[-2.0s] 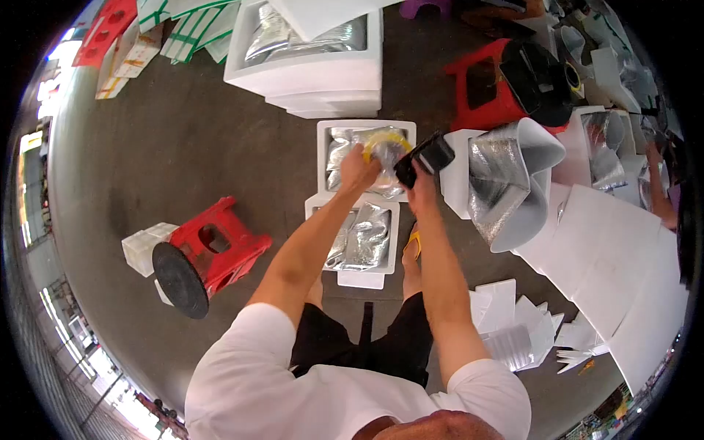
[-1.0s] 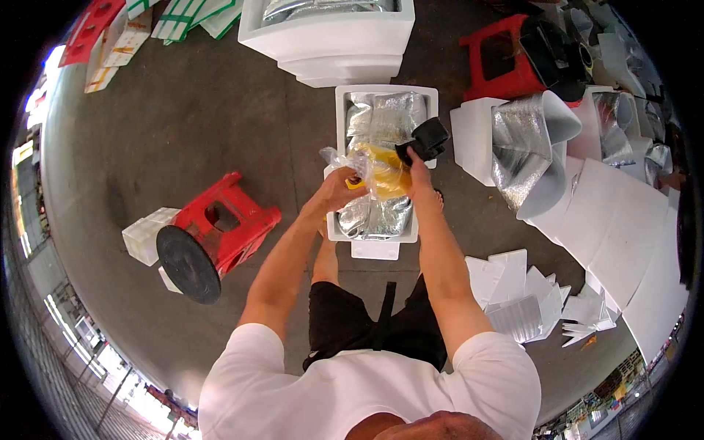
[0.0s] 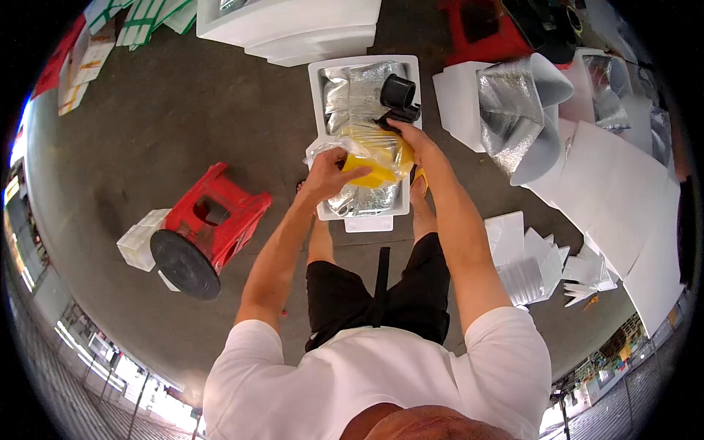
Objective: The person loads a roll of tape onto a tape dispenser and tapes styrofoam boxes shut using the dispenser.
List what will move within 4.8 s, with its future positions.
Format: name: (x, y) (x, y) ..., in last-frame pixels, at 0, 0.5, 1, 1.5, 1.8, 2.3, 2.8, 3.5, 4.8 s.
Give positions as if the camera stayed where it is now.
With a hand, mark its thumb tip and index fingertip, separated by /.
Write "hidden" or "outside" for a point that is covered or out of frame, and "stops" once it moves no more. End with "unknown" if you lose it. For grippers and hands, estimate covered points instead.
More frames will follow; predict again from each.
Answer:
black tape dispenser: (398, 101) (403, 129) (383, 112) (384, 139) (384, 139) (413, 131) (393, 127) (405, 156) (376, 146)
yellow tape roll: (367, 170) (343, 162) (341, 169) (347, 190) (355, 198) (358, 183) (346, 178) (359, 161) (362, 202)
yellow tape roll in clear plastic wrap: (380, 148) (367, 157) (355, 163) (361, 186) (372, 201) (374, 169) (360, 168) (343, 141) (339, 176)
left hand: (367, 170)/(356, 166) (337, 155)/(341, 158) (350, 181)/(347, 170) (336, 173)/(333, 173) (340, 184)/(343, 181) (323, 170)/(320, 161) (342, 175)/(342, 174) (369, 179)/(356, 171) (376, 205)/(356, 198)
right hand: (385, 119)/(377, 130) (392, 140)/(392, 143) (377, 124)/(381, 138) (382, 150)/(387, 166) (382, 155)/(388, 167) (398, 139)/(398, 139) (387, 139)/(385, 148) (395, 166)/(385, 165) (381, 159)/(377, 167)

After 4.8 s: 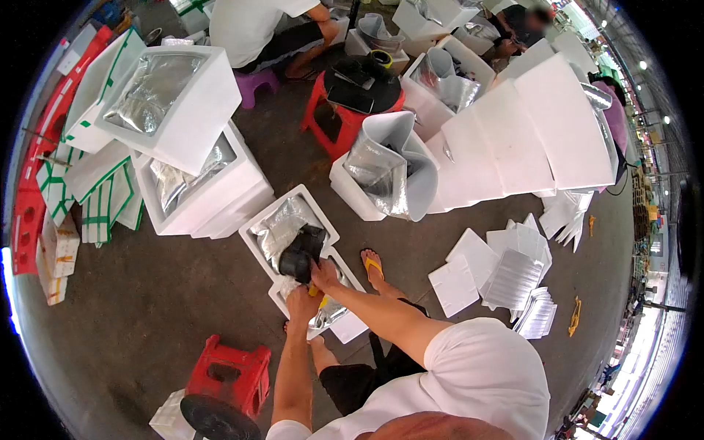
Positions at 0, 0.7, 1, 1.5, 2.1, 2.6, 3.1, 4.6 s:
black tape dispenser: (301, 253) (312, 222) (304, 234) (430, 301) (469, 405) outside outside hidden
yellow tape roll: (313, 294) (296, 327) (265, 356) (214, 393) (287, 437) outside outside outside
left hand: (323, 291)/(309, 294) (311, 338)/(305, 330) (270, 364)/(266, 357) (226, 407)/(214, 385) outside/(272, 436) outside outside outside
right hand: (308, 259)/(311, 266) (316, 225)/(319, 234) (311, 235)/(316, 244) (430, 278)/(425, 281) (464, 364)/(464, 347) (419, 400)/(414, 389) outside outside

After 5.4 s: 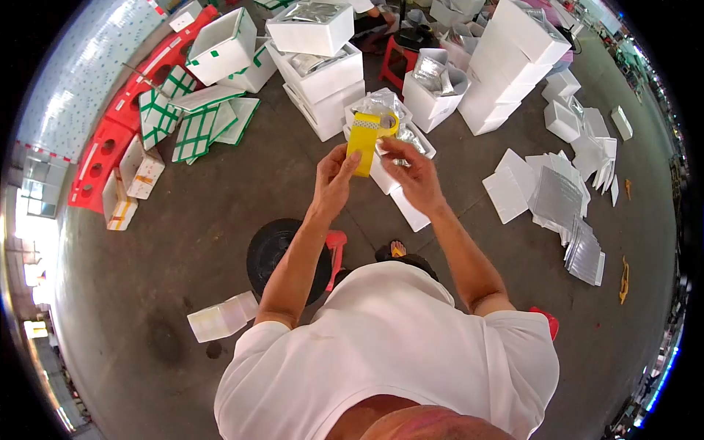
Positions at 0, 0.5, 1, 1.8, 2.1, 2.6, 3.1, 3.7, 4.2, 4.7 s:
yellow tape roll: (363, 144) (361, 144) (362, 146) (359, 149) (377, 187) (372, 148) (369, 151) (367, 151) (368, 153) (373, 184)
left hand: (360, 154)/(365, 150) (370, 171)/(365, 162) (370, 175)/(368, 158) (369, 185)/(365, 168) (364, 178)/(361, 161) (383, 173)/(381, 163) (380, 176)/(378, 163) (381, 177)/(378, 166) (381, 178)/(378, 165) (371, 195)/(374, 184)
right hand: (385, 163)/(384, 142) (384, 149)/(380, 141) (388, 147)/(382, 142) (386, 145)/(375, 139) (379, 167)/(369, 162) (394, 158)/(392, 143) (398, 150)/(389, 143) (394, 147)/(389, 143) (397, 151)/(391, 146) (392, 180)/(386, 168)

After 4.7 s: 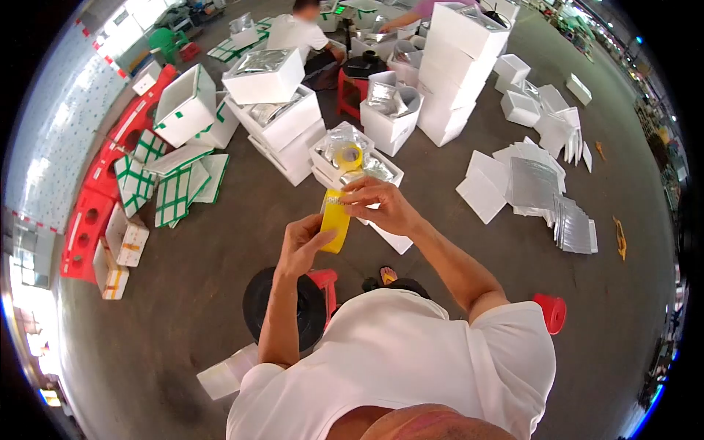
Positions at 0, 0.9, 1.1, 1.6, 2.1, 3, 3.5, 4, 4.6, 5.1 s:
black tape dispenser: (288, 306) (288, 306) (288, 306) (288, 306) (288, 306) (288, 306) (288, 306) (288, 306) (287, 295) (319, 257)
yellow tape roll: (334, 221) (335, 233) (337, 239) (337, 241) (340, 239) (334, 238) (307, 276) (280, 353) (282, 319) (308, 277)
left hand: (334, 231)/(336, 221) (338, 232)/(340, 227) (340, 236)/(341, 232) (341, 235)/(342, 232) (342, 234)/(345, 230) (329, 238)/(336, 232) (315, 282)/(299, 265) (277, 350)/(270, 353) (270, 313)/(268, 304) (296, 266)/(296, 256)
right hand: (350, 213)/(343, 203) (360, 220)/(358, 214) (365, 228)/(363, 222) (364, 229)/(359, 223) (366, 222)/(365, 215) (355, 215)/(354, 222) (307, 263)/(311, 267) (293, 293)/(294, 279) (291, 298)/(287, 281) (321, 271)/(330, 242)

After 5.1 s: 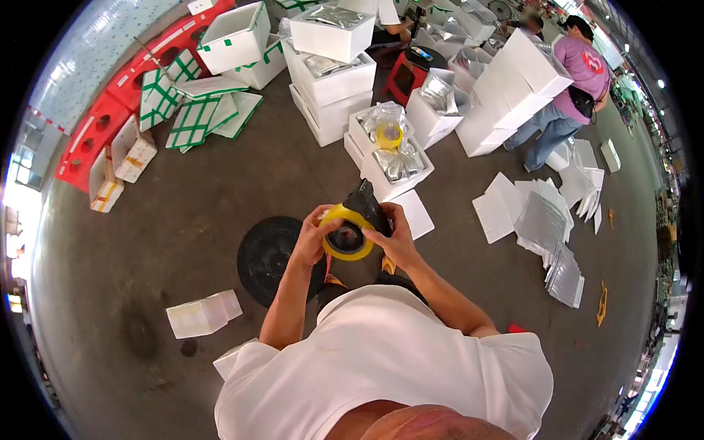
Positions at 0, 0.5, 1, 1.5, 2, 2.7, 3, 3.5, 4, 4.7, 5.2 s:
black tape dispenser: (360, 217) (399, 218) (475, 220) (480, 212) (468, 199) (460, 263) (459, 254) (460, 262) (479, 246) (436, 166) (441, 177)
yellow tape roll: (347, 233) (391, 234) (466, 226) (474, 214) (458, 203) (452, 258) (451, 248) (455, 253) (473, 241) (431, 170) (436, 185)
yellow tape roll in clear plastic wrap: (388, 134) (388, 134) (388, 134) (388, 134) (388, 134) (396, 136) (398, 142) (385, 155) (445, 218) (443, 201) (443, 201)
foil-lined styrofoam box: (397, 167) (397, 167) (397, 167) (397, 167) (397, 167) (397, 167) (397, 167) (397, 167) (397, 167) (396, 170) (400, 186)
left hand: (340, 218)/(340, 208) (397, 221)/(389, 207) (445, 206)/(433, 199) (385, 188)/(376, 189) (370, 157)/(355, 140) (402, 151)/(403, 130) (402, 147)/(394, 130) (375, 146)/(374, 146) (434, 216)/(433, 215) (382, 179)/(377, 180) (380, 185)/(373, 184)
right hand: (365, 230)/(379, 205) (398, 233)/(405, 198) (477, 221)/(469, 218) (486, 211)/(478, 212) (470, 196)/(466, 200) (463, 255)/(460, 258) (462, 246)/(461, 250) (465, 252)/(464, 257) (480, 241)/(478, 244) (438, 167)/(437, 170) (443, 178)/(441, 182)

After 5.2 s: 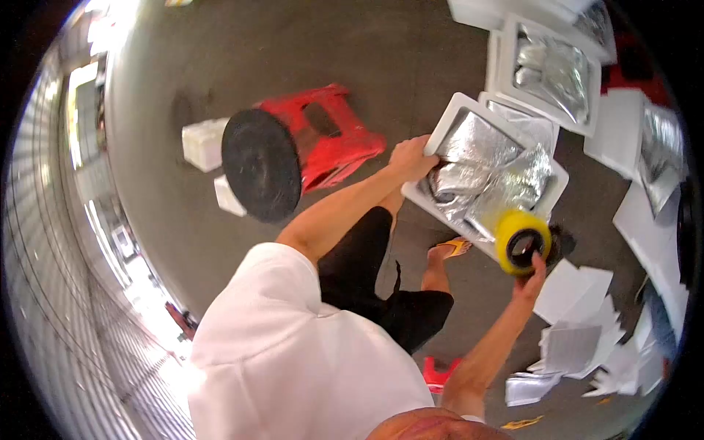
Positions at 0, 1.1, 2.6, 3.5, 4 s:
black tape dispenser: (538, 244) (412, 255) (457, 288) (370, 340) (388, 334)
yellow tape roll: (523, 242) (397, 253) (433, 284) (359, 324) (375, 318)
foil-lined styrofoam box: (485, 176) (273, 163) stops
white styrofoam lid: (490, 203) (490, 203) (402, 197) (391, 206) (399, 212)
left hand: (436, 159)/(433, 142) (280, 257)/(284, 256) (349, 290)/(347, 258) (251, 190)/(234, 146) (252, 214)/(250, 201)
right hand: (536, 253)/(535, 244) (408, 264)/(405, 253) (448, 303)/(451, 275) (358, 355)/(379, 317) (375, 351)/(397, 315)

